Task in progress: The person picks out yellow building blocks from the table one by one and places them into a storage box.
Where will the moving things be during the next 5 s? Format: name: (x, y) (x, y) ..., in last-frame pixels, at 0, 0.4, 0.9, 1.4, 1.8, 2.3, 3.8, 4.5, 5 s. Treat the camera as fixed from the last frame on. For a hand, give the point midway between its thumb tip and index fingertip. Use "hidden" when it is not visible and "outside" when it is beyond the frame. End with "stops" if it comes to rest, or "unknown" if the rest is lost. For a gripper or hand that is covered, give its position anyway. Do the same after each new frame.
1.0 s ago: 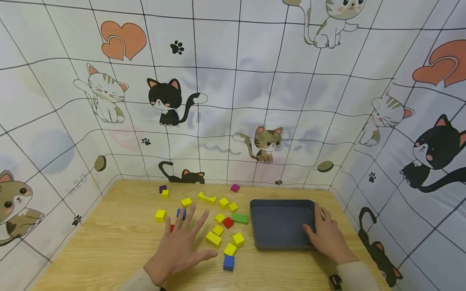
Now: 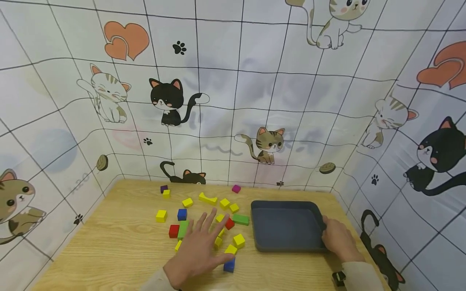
yellow cube block: (239, 241) (239, 241) (239, 241) (245, 241) (250, 234) (266, 232) (265, 238) stops
left hand: (234, 236) (245, 239) (250, 243) (250, 243) (256, 235) (271, 235) (222, 204) (179, 191) (176, 195)

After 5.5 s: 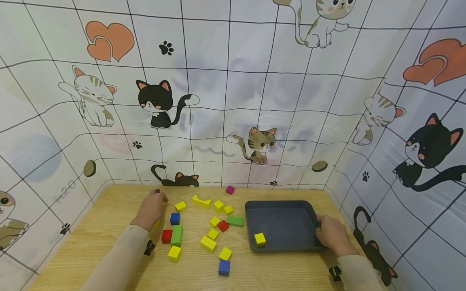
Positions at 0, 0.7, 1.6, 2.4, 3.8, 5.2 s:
small yellow cube block: hidden (172, 199) (220, 203) (253, 211) stops
left hand: (165, 203) (175, 202) (224, 207) (257, 212) (233, 198) (209, 199)

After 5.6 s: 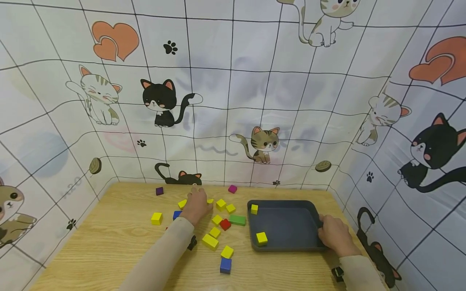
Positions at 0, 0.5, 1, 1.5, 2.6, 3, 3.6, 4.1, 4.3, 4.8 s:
yellow arch block: (209, 201) (207, 200) (208, 198) (223, 202) (257, 216) (255, 221) stops
left hand: (210, 200) (208, 200) (209, 196) (226, 199) (260, 212) (259, 217) (259, 218) (245, 213) (232, 211) (194, 204)

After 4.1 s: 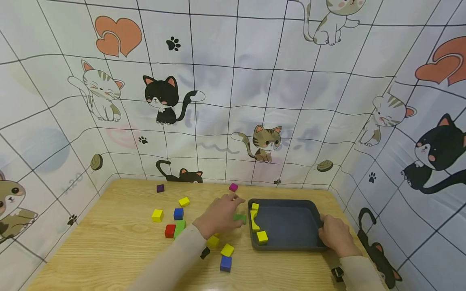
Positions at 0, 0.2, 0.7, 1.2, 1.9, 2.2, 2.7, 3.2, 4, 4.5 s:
yellow cube block: (157, 216) (157, 216) (157, 216) (157, 216) (159, 214) (158, 214) (157, 213) (164, 206) (207, 205) (241, 208)
left hand: (246, 212) (233, 209) (195, 202) (165, 209) (165, 216) (165, 216) (164, 214) (171, 207) (214, 207) (247, 210)

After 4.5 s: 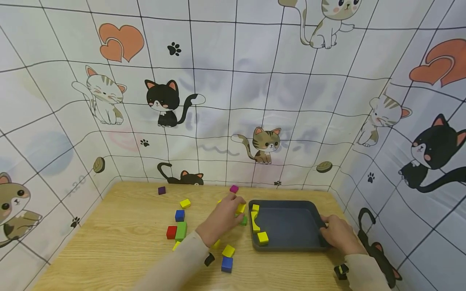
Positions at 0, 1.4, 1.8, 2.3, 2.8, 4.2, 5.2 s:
yellow cube block: (241, 209) (267, 212) stops
left hand: (248, 210) (271, 210) (261, 204) (241, 199) (231, 202) (228, 205) (233, 201)

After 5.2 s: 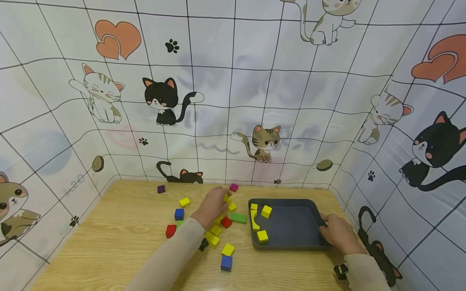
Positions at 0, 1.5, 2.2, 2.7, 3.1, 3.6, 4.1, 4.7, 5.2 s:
yellow cube block: (226, 198) (258, 210) (265, 220) stops
left hand: (232, 200) (264, 213) (271, 222) (271, 225) (269, 222) (253, 211) (225, 204) (194, 202) (192, 205)

